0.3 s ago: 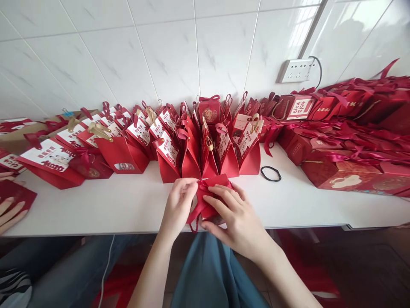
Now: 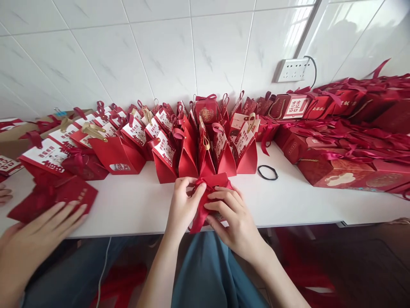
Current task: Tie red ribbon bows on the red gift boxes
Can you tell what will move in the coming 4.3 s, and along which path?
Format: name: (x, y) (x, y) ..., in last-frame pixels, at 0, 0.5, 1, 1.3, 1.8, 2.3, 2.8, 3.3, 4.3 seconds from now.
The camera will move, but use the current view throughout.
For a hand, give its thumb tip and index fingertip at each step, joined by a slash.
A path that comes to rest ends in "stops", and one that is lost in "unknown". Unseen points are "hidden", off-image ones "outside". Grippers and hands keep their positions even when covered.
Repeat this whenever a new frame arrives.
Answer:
red gift box with ribbon bow and cord handles: (211, 198) (215, 196) (216, 186) (218, 191) stops
left hand: (203, 183)/(199, 184) (199, 184)/(199, 186) (203, 175)/(197, 184) (201, 175)/(198, 187) (107, 190)/(111, 196) (202, 175)/(198, 191) (198, 176)/(196, 191) (212, 186)/(205, 167) (212, 189)/(206, 169)
right hand: (209, 213)/(206, 210) (232, 210)/(222, 205) (228, 165)/(235, 181) (228, 171)/(235, 187) (231, 172)/(236, 186) (233, 169)/(243, 183) (239, 166)/(244, 182) (228, 182)/(228, 165) (225, 200)/(227, 161)

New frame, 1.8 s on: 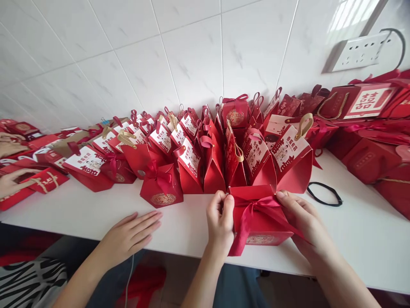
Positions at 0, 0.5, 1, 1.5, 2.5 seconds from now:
left hand: (133, 200)/(137, 205) (234, 191)/(228, 210) (229, 192)/(226, 209) (249, 208)/(236, 181) (248, 213)/(239, 183)
right hand: (276, 192)/(281, 210) (279, 188)/(292, 208) (289, 185)/(294, 207) (271, 205)/(267, 180) (269, 232)/(268, 176)

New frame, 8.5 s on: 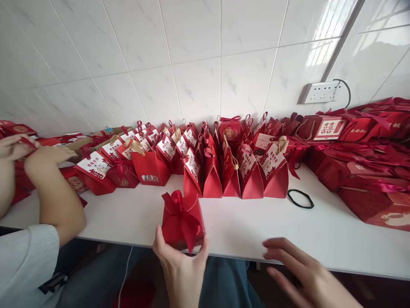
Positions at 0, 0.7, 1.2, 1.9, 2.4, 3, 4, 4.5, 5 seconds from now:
red petal-top gift box with red ribbon: (183, 222) (268, 239) (265, 235) (267, 231) (260, 231) (265, 230) (255, 235) (256, 235) (260, 239)
left hand: (206, 234)/(158, 224) (266, 269)/(238, 222) (229, 226)/(224, 236) (198, 217)/(191, 242) (164, 216)/(166, 227) (227, 247)/(238, 262) (242, 225)/(252, 229) (247, 224)/(252, 231) (247, 228)/(254, 233)
right hand: (264, 268)/(256, 260) (300, 258)/(296, 241) (281, 220)/(293, 240) (322, 225)/(323, 240) (373, 231)/(375, 247) (357, 261)/(327, 287) (268, 229)/(264, 234) (265, 232)/(259, 236) (263, 229)/(261, 236)

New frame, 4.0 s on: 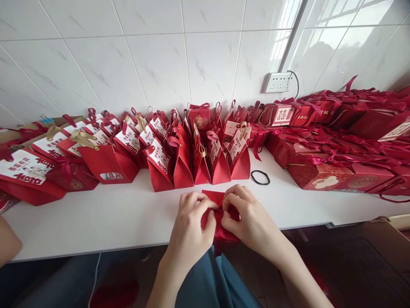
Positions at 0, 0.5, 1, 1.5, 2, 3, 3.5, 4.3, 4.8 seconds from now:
left hand: (207, 210)/(216, 212) (212, 209)/(216, 214) (212, 212)/(218, 215) (210, 211)/(216, 215) (210, 211)/(215, 215) (215, 213)/(216, 217) stops
right hand: (230, 209)/(226, 215) (227, 213)/(222, 217) (225, 211)/(223, 217) (226, 213)/(225, 217) (274, 228)/(283, 243) (206, 235)/(208, 248) (202, 231)/(205, 209) (207, 233)/(211, 237) (204, 236)/(202, 221)

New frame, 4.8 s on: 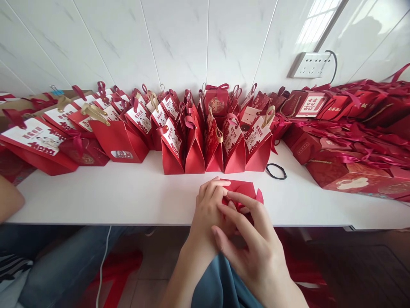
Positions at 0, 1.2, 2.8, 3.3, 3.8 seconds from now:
left hand: (227, 202)/(231, 203) (225, 203)/(230, 206) (237, 210)/(237, 204) (231, 206)/(233, 206) (226, 204)/(231, 205)

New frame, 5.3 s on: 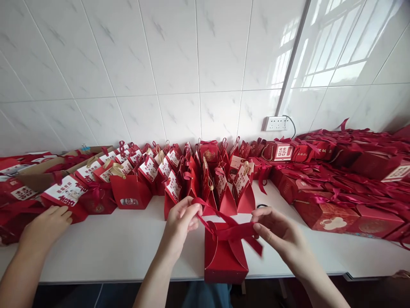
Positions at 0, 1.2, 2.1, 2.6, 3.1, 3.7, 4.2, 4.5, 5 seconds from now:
red petal-top gift box with red ribbon: (225, 252) (222, 249) (216, 249) (221, 242) (224, 239) (230, 244) (235, 243) stops
left hand: (202, 203)/(198, 212) (205, 185)/(200, 178) (207, 208)/(212, 221) (207, 213)/(212, 224) unknown
right hand: (252, 220)/(252, 222) (230, 184)/(232, 177) (219, 210)/(224, 219) (226, 211)/(228, 221) (230, 212)/(234, 221) (236, 215)/(238, 209) (246, 213)/(243, 211) (239, 232)/(228, 225) (232, 222)/(229, 210)

